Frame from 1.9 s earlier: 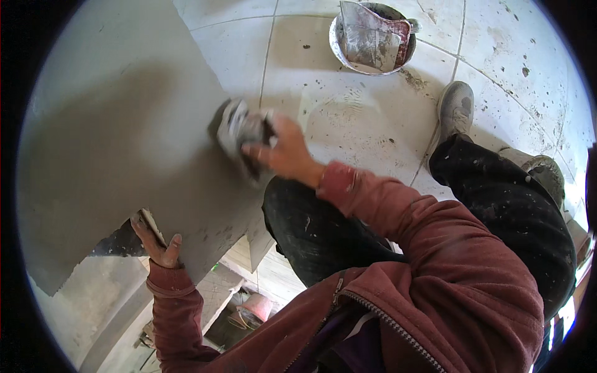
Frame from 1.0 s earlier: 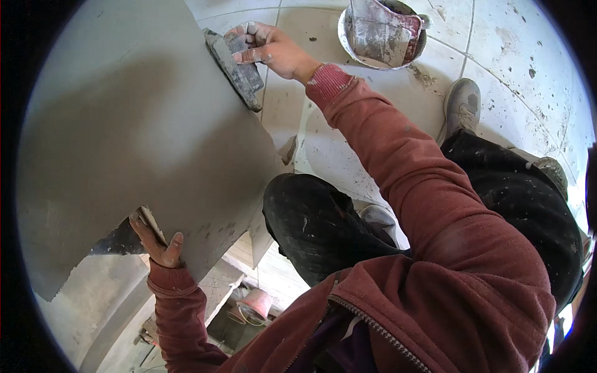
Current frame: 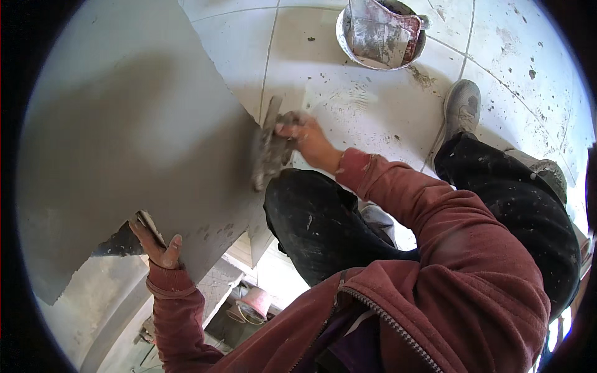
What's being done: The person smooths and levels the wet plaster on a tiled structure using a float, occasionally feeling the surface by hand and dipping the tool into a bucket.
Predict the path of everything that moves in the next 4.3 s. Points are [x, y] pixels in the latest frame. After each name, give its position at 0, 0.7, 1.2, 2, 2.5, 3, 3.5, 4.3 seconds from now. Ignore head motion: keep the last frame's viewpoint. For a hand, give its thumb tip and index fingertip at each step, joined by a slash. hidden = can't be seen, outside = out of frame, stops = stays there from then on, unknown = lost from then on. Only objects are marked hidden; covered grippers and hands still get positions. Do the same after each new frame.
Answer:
plastering float with handle: [269, 145] [210, 114] [247, 56] [287, 107] [265, 154] [254, 159] [288, 104] [259, 85]
right hand: [278, 126]/[280, 123] [214, 95]/[238, 78] [233, 36]/[245, 31] [283, 95]/[283, 95] [270, 148]/[273, 128] [261, 147]/[265, 137] [295, 96]/[287, 82] [277, 72]/[257, 57]

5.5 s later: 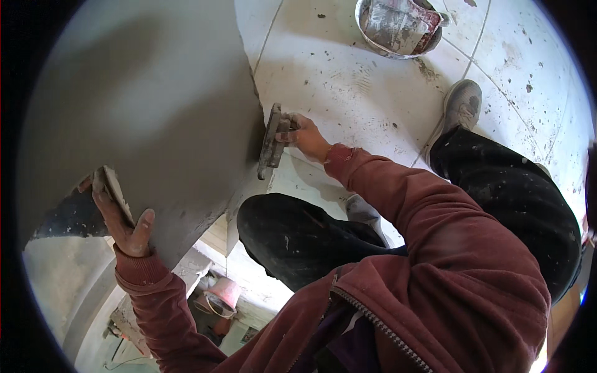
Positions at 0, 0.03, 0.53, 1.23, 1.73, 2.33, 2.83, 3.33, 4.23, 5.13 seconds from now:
plastering float with handle: [273, 141] [274, 140] [253, 154] [261, 140] [254, 133] [228, 98] [215, 97] [176, 122] [182, 81] [126, 57]
right hand: [284, 135]/[281, 121] [281, 135]/[279, 121] [256, 155]/[261, 126] [267, 128]/[270, 116] [259, 118]/[264, 106] [230, 98]/[251, 74] [220, 91]/[232, 73] [191, 126]/[212, 81] [197, 72]/[226, 38] [154, 26]/outside

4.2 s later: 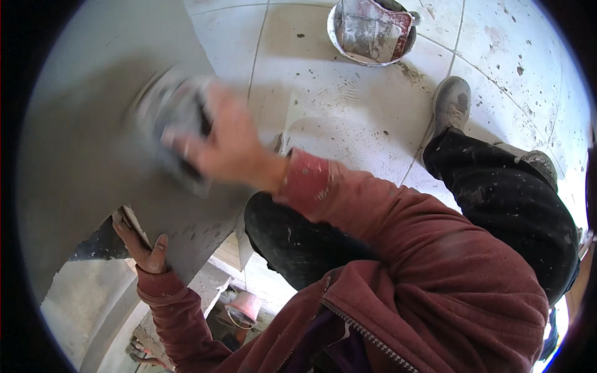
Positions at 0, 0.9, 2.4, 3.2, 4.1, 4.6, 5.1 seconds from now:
plastering float with handle: [175, 129] [125, 122] [262, 102] [265, 110] [264, 86] [265, 131] [238, 66]
right hand: [186, 119]/[205, 86] [141, 94]/[165, 50] [264, 95]/[255, 82] [278, 105]/[265, 89] [278, 69]/[263, 59] [277, 112]/[257, 108] [257, 33]/[235, 26]

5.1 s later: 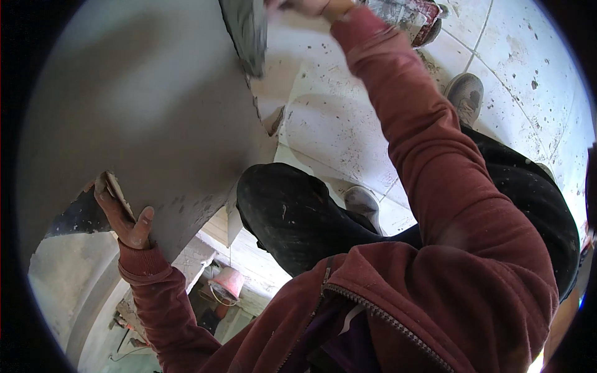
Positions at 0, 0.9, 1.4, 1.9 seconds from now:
plastering float with handle: [246, 30] [275, 147] [264, 168] [230, 191]
right hand: outside [286, 138]/[278, 137] [277, 161]/[270, 154] [242, 189]/[231, 162]

